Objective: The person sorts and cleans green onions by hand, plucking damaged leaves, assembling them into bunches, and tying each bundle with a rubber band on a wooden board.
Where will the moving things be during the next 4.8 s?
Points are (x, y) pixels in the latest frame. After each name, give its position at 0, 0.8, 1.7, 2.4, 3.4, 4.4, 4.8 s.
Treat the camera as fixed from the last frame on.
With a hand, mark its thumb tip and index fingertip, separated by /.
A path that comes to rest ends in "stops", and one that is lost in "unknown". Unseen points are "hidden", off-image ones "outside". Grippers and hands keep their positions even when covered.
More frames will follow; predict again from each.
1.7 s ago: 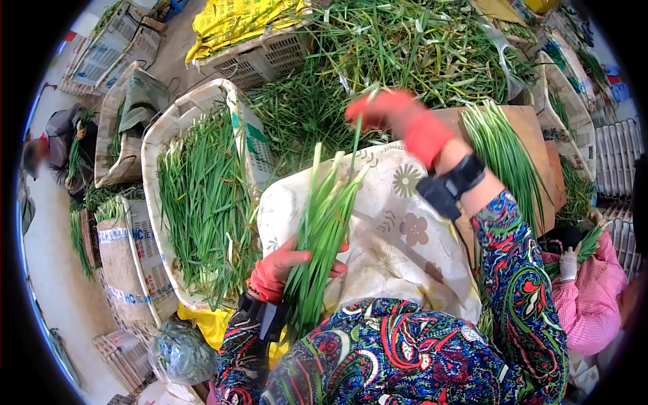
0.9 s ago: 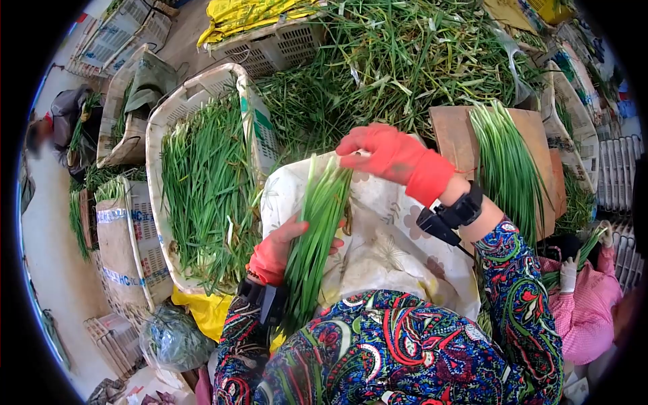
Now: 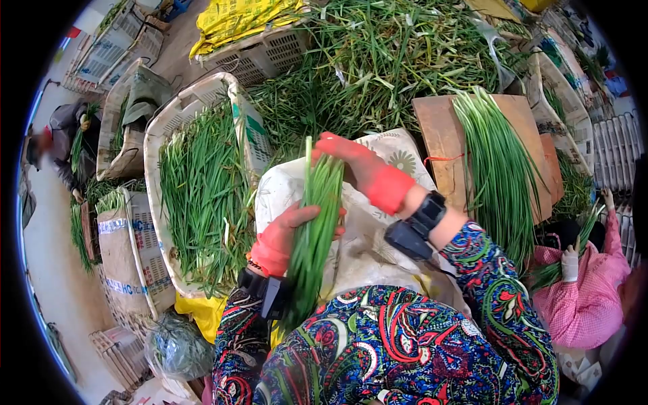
bunch of green onions: (316, 223) (329, 193) (304, 177) (328, 190) (308, 221) (305, 227) (309, 227)
left hand: (313, 207)/(333, 198) (336, 243)/(331, 230) (318, 232)/(312, 220) (314, 247)/(295, 201) (323, 255)/(315, 221) (311, 253)/(311, 227) (313, 262)/(305, 228)
right hand: (328, 139)/(319, 147) (347, 166)/(359, 153) (424, 98)/(386, 97) (330, 165)/(320, 154) (319, 167)/(331, 183) (321, 176)/(318, 170) (382, 40)/(389, 27)

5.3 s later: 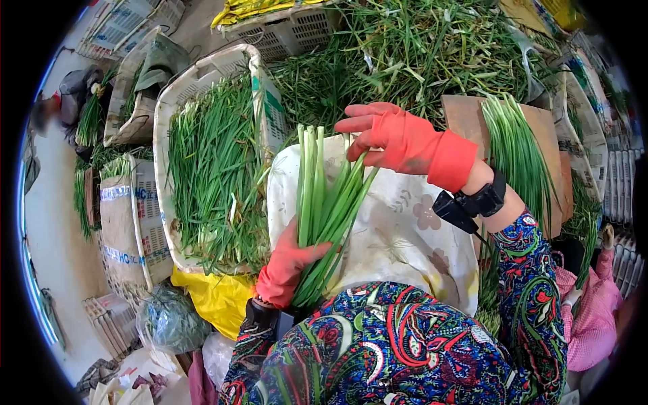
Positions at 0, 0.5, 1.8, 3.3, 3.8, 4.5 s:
bunch of green onions: (324, 211) (336, 212) (278, 176) (572, 154) (534, 161) (524, 172)
left hand: (331, 246)/(322, 210) (332, 224)/(349, 217) (316, 226)/(317, 196) (419, 86)/(439, 62) (499, 142)/(533, 144) (515, 151)/(539, 152)
right hand: (367, 158)/(350, 151) (339, 135)/(318, 124) (308, 289)/(291, 287) (572, 183)/(578, 177) (531, 166)/(538, 161) (521, 139)/(518, 140)

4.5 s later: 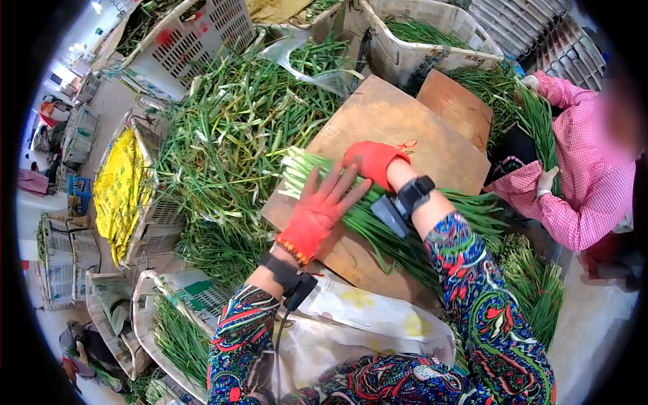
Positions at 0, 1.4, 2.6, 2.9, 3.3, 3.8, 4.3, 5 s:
bunch of green onions: hidden hidden hidden (236, 389) (201, 397) (187, 387) (184, 363) (187, 360)
left hand: (344, 205)/(367, 179) (198, 388)/(179, 384) (248, 395)/(242, 398) (241, 404)/(238, 402) outside/(211, 402) (205, 397)/(204, 385) (244, 388)/(220, 385) (218, 383)/(207, 373)
right hand: (350, 170)/(351, 169) (226, 348)/(199, 332) (194, 335)/(192, 334) (194, 335)/(192, 334) (186, 370)/(195, 369) (199, 386)/(203, 384) (190, 348)/(204, 357) (198, 344)/(207, 357)

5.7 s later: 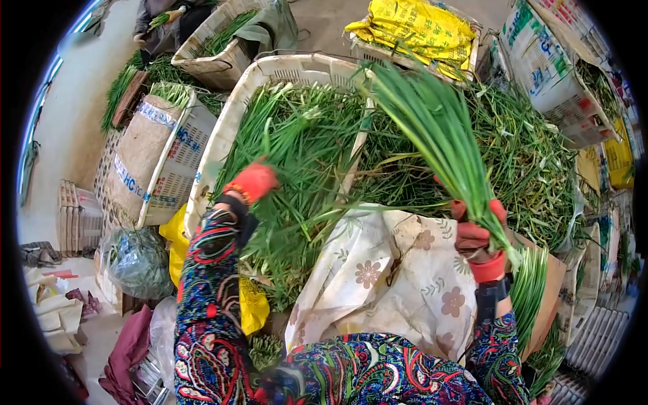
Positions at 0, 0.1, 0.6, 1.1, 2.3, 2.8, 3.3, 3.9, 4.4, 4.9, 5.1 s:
bunch of green onions: (443, 142) (454, 135) (375, 285) (388, 301) (403, 304) (300, 248) (367, 266) (388, 274) (451, 202) (473, 185) (459, 175)
left hand: (268, 187)/(277, 188) (248, 191)/(267, 184) (338, 302)/(371, 176) (341, 308)/(357, 319) (343, 294)/(366, 299) (271, 227)/(319, 207) (343, 261)/(392, 238) (371, 261)/(392, 275) (478, 181)/(460, 154) (406, 276)/(407, 207) (367, 246)/(367, 195)
right hand: (498, 198)/(455, 184) (504, 199)/(465, 188) (452, 296)/(424, 298) (460, 213)/(435, 217) (554, 170)/(536, 147) (561, 194)/(530, 173) (418, 162)/(402, 141) (474, 166)/(447, 148) (439, 239)/(408, 211) (463, 201)/(443, 180) (507, 212)/(472, 174)

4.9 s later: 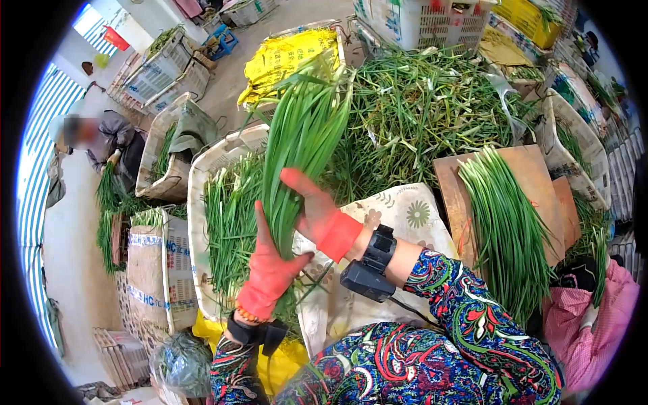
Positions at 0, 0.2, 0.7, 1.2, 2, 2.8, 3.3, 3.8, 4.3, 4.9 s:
bunch of green onions: (297, 157) (287, 159) (300, 252) (297, 259) (301, 258) (308, 240) (306, 246) (310, 247) stops
left hand: (305, 249)/(258, 202) (278, 245)/(259, 212) (280, 312)/(285, 307) (285, 310)/(285, 317) (291, 310)/(298, 313) (291, 295)/(299, 296) (292, 302)/(299, 301) (294, 303)/(301, 299) (296, 301)/(302, 296) (294, 306)/(301, 302)
right hand: (286, 173)/(275, 170) (307, 155)/(276, 154) (352, 151)/(339, 150) (359, 141)/(354, 147) (401, 86)/(390, 85) (342, 132)/(338, 138) (357, 160)/(365, 184) (341, 193)/(342, 202) (340, 169)/(335, 166) (342, 138)/(336, 140)

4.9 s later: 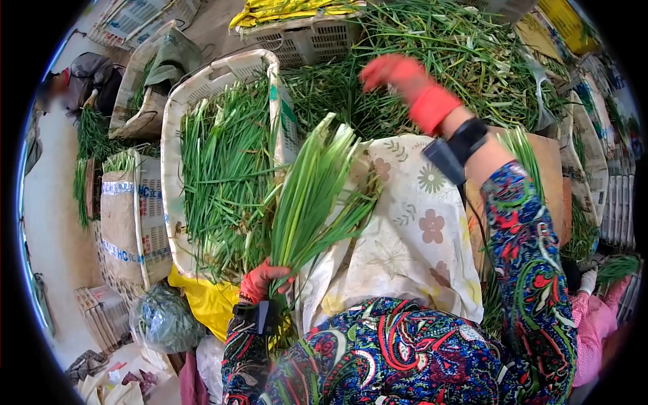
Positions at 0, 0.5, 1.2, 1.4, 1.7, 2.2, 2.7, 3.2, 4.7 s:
left hand: (286, 272)/(293, 266) (285, 269)/(291, 281) (286, 271)/(294, 271) (287, 269)/(294, 272) (288, 270)/(295, 272) (284, 270)/(291, 278) (284, 272)/(294, 268) (284, 275)/(291, 283) (292, 278)/(296, 267)
right hand: (372, 74)/(363, 75) (366, 163)/(373, 156) (400, 52)/(392, 51) (419, 72)/(410, 68) (335, 209)/(340, 210) (403, 120)/(388, 114) (375, 157)/(375, 152) (355, 184)/(353, 180) (313, 163)/(317, 171)

